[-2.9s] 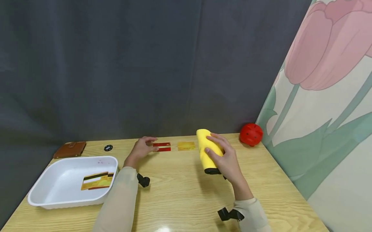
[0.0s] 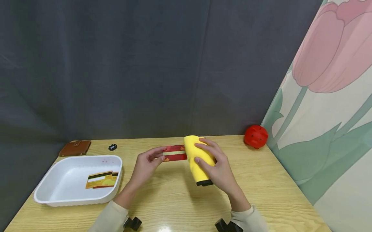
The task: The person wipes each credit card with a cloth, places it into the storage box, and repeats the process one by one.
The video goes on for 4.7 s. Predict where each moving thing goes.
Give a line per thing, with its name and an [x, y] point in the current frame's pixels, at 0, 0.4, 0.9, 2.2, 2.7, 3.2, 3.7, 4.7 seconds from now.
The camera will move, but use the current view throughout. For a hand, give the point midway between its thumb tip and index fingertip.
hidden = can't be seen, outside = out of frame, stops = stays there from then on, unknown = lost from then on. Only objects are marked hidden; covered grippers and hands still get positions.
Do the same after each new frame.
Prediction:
yellow folded cloth: [198, 160] [186, 167] [185, 167] [208, 155] [208, 155] [208, 155] [208, 155] [188, 165]
right hand: [199, 153] [186, 160] [185, 160] [210, 147] unknown

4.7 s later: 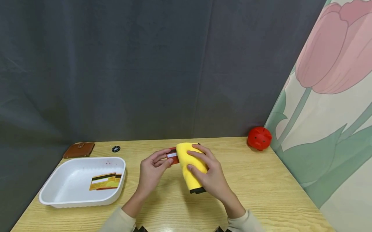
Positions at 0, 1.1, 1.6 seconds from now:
yellow folded cloth: [191, 167] [208, 158] [221, 152]
red credit card: [173, 156] [180, 154] [149, 149]
left hand: [176, 156] [175, 154] [142, 148]
right hand: [191, 160] [209, 151] [223, 144]

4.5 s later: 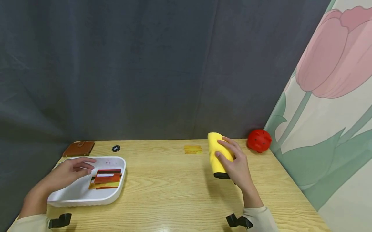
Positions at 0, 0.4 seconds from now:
left hand: [99, 168] [101, 160]

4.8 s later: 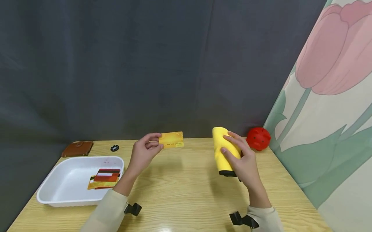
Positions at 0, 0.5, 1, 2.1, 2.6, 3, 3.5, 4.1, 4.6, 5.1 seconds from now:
yellow folded cloth: [224, 151] [201, 162] [191, 167] [214, 156] [214, 155] [214, 155] [214, 156] [212, 156] [203, 162] [192, 167]
yellow credit card: [171, 140] [177, 152] [175, 158] [183, 155] [182, 153] [182, 154] [177, 153] [176, 153] [179, 153] [174, 157]
left hand: [167, 141] [173, 154] [180, 157] [178, 156] [179, 156] [178, 155] [173, 155] [172, 153] [176, 155] [179, 157]
right hand: [227, 143] [202, 155] [191, 160] [215, 148] [216, 147] [216, 147] [215, 147] [214, 148] [204, 154] [192, 160]

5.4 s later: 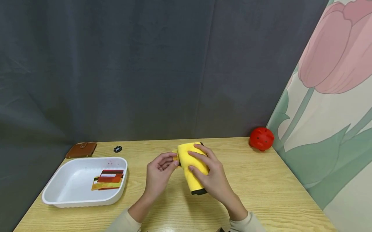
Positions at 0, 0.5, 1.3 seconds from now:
yellow folded cloth: [192, 168] [204, 162] [226, 153]
yellow credit card: [176, 159] [184, 158] [146, 148]
left hand: [182, 159] [182, 159] [139, 150]
right hand: [193, 160] [205, 154] [228, 145]

